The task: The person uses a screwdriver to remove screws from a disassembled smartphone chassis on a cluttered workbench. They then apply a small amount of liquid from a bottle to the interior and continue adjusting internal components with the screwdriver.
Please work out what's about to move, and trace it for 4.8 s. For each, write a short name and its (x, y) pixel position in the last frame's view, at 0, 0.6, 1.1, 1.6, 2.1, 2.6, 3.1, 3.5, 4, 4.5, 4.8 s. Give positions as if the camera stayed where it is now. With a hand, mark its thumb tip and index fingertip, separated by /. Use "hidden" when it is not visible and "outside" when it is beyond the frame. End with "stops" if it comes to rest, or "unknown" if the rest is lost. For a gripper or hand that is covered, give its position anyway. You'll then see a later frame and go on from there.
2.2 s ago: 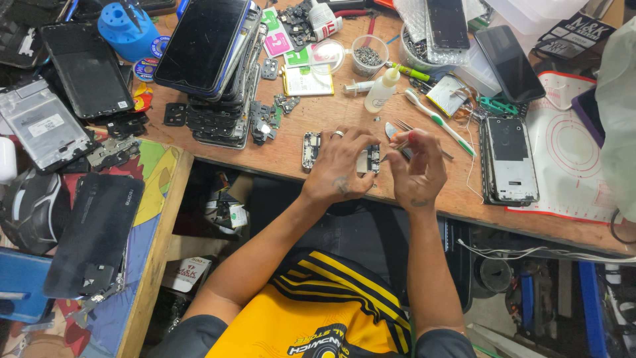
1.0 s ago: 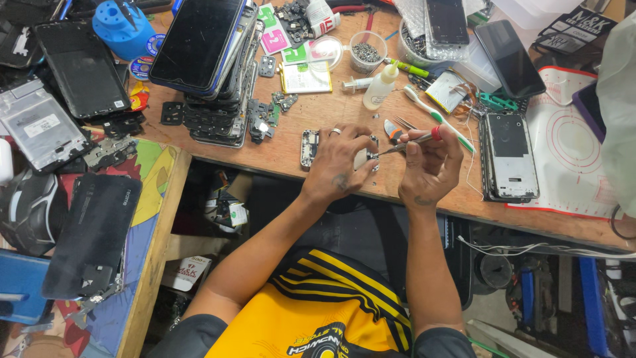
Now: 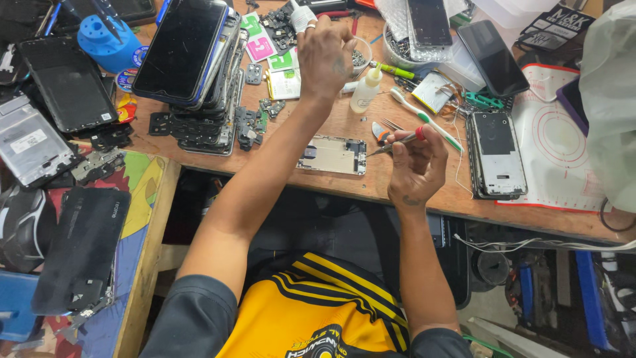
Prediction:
red-capped precision screwdriver: (399, 141) (398, 142) (389, 144) (383, 145) (376, 146) (379, 150) (379, 148) (371, 151) (377, 146) (381, 142) (388, 143)
left hand: (355, 41)/(349, 41) (335, 41)/(342, 37) (345, 157)/(358, 149) (345, 159)/(356, 148) (344, 159)/(355, 145) (341, 160)/(354, 147) (340, 161)/(354, 151) (341, 162)/(353, 153) (339, 163)/(353, 153) (338, 161)/(352, 154) (350, 168)/(352, 159)
right hand: (396, 146)/(425, 126) (395, 145)/(424, 124) (383, 149)/(411, 128) (376, 151)/(401, 129) (362, 154)/(384, 135) (368, 154)/(391, 137) (369, 152)/(388, 132) (363, 154)/(378, 139) (376, 153)/(390, 133) (378, 147)/(402, 123) (385, 147)/(419, 124)

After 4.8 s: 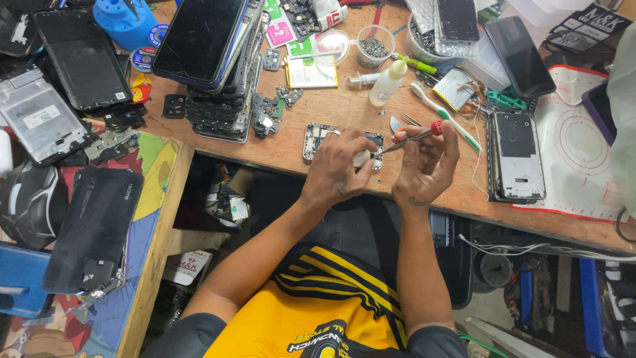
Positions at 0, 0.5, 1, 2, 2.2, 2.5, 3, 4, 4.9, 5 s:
red-capped precision screwdriver: (411, 139) (421, 139) (420, 138) (401, 144) (397, 143) (397, 147) (403, 148) (397, 148) stops
left hand: (369, 163)/(371, 154) (368, 128)/(367, 129) (375, 40)/(382, 37) (362, 154)/(377, 151) stops
right hand: (408, 143)/(446, 122) (415, 143)/(457, 123) (414, 143)/(454, 122) (392, 152)/(417, 130) (389, 152)/(413, 131) (385, 153)/(407, 137) (396, 151)/(420, 137) (385, 152)/(406, 137) (389, 154)/(407, 138) (392, 149)/(406, 131)

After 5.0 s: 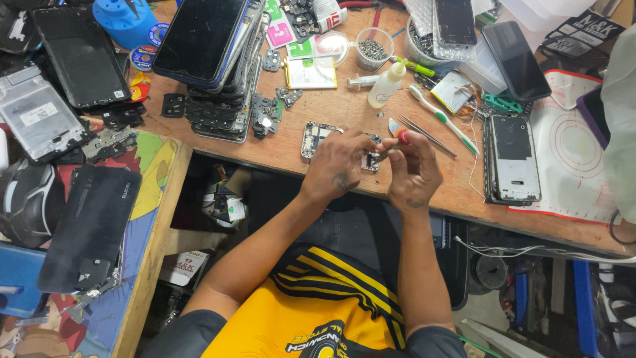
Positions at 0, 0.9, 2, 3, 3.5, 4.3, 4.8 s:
red-capped precision screwdriver: (395, 145) (395, 145) (406, 143) (422, 144) (421, 145) (412, 146) (408, 149)
left hand: (362, 151)/(374, 149) (362, 152)/(374, 149) (358, 158)/(373, 151) (367, 77)/(365, 76) (367, 44)/(379, 34) (361, 157)/(375, 143) (362, 157)/(369, 145)
right hand: (390, 150)/(404, 132) (388, 153)/(407, 132) (405, 146)/(434, 127) (422, 146)/(457, 132) (419, 148)/(455, 132) (410, 150)/(438, 136) (404, 153)/(430, 137)

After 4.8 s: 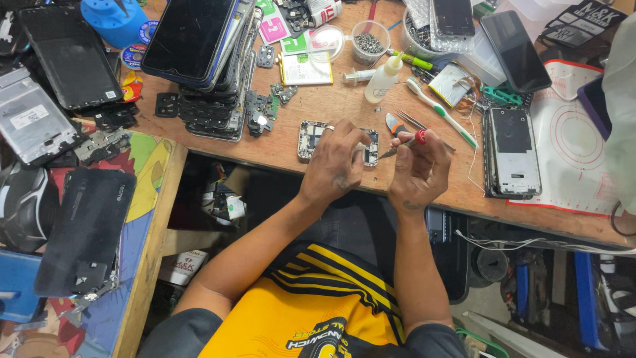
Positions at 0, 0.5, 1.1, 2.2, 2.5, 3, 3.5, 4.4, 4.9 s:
red-capped precision screwdriver: (405, 144) (399, 144) (390, 144) (395, 145) (396, 141) (396, 142) (396, 140) (424, 140) (421, 139)
left hand: (358, 153)/(366, 141) (359, 152)/(366, 142) (359, 152)/(366, 143) (359, 153)/(366, 144) (358, 152)/(366, 143) (358, 154)/(367, 144) (358, 152)/(367, 144) (370, 141)/(370, 140) (376, 35)/(374, 33)
right hand: (401, 148)/(428, 132) (394, 149)/(419, 134) (379, 148)/(398, 131) (378, 154)/(411, 133) (392, 147)/(412, 128) (380, 154)/(411, 131) (382, 148)/(414, 124) (416, 140)/(465, 127) (411, 141)/(456, 124)

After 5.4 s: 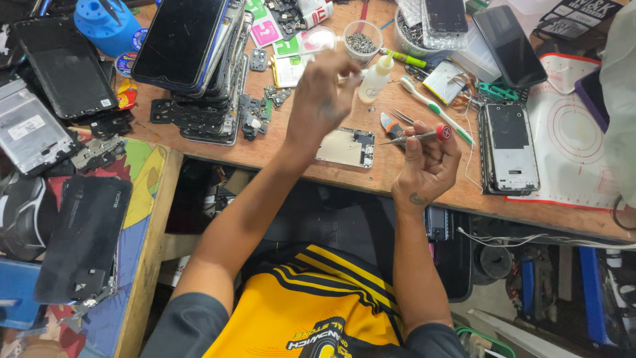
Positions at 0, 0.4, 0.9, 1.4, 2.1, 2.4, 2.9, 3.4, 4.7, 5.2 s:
red-capped precision screwdriver: (417, 137) (372, 121) (370, 124) (367, 119) (371, 126) stops
small squeeze bottle with yellow nozzle: (376, 81) (376, 81) (376, 81) (376, 81) (374, 77) (414, 118) (412, 129) (412, 129) (421, 126) (395, 85)
left hand: (354, 79)/(352, 77) (351, 140)/(354, 130) (351, 130)/(349, 127) (350, 128)/(348, 126) (350, 134)/(352, 126) (350, 128)/(349, 127) stops
right hand: (411, 138)/(443, 124) (381, 125)/(388, 107) (384, 128)/(385, 114) (370, 136)/(369, 122) (357, 85)/(377, 62) (401, 134)/(416, 99) (417, 143)/(412, 117) (418, 142)/(411, 117) (427, 140)/(420, 116) (376, 98)/(399, 72)

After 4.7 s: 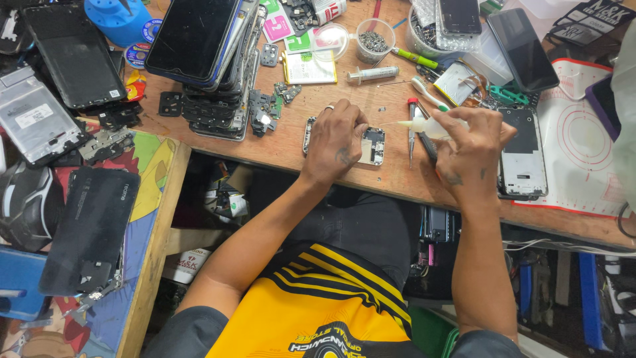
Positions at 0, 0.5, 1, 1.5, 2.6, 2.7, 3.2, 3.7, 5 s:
small squeeze bottle with yellow nozzle: (434, 127) (410, 85) (391, 89) stops
left hand: (366, 126)/(362, 127) (366, 128)/(363, 126) (355, 117)/(360, 116) (351, 121)/(359, 116) (348, 126)/(358, 119) (348, 126)/(358, 119) (349, 125)/(358, 119) (356, 130)/(363, 127) (368, 133)/(361, 130)
right hand: (440, 142)/(435, 117) (391, 97)/(416, 72) (393, 116)/(400, 107) (373, 130)/(372, 123) (373, 128)/(375, 124) (373, 129)/(375, 124) (375, 128)/(377, 125) (377, 127)/(380, 125) (394, 105)/(414, 78)

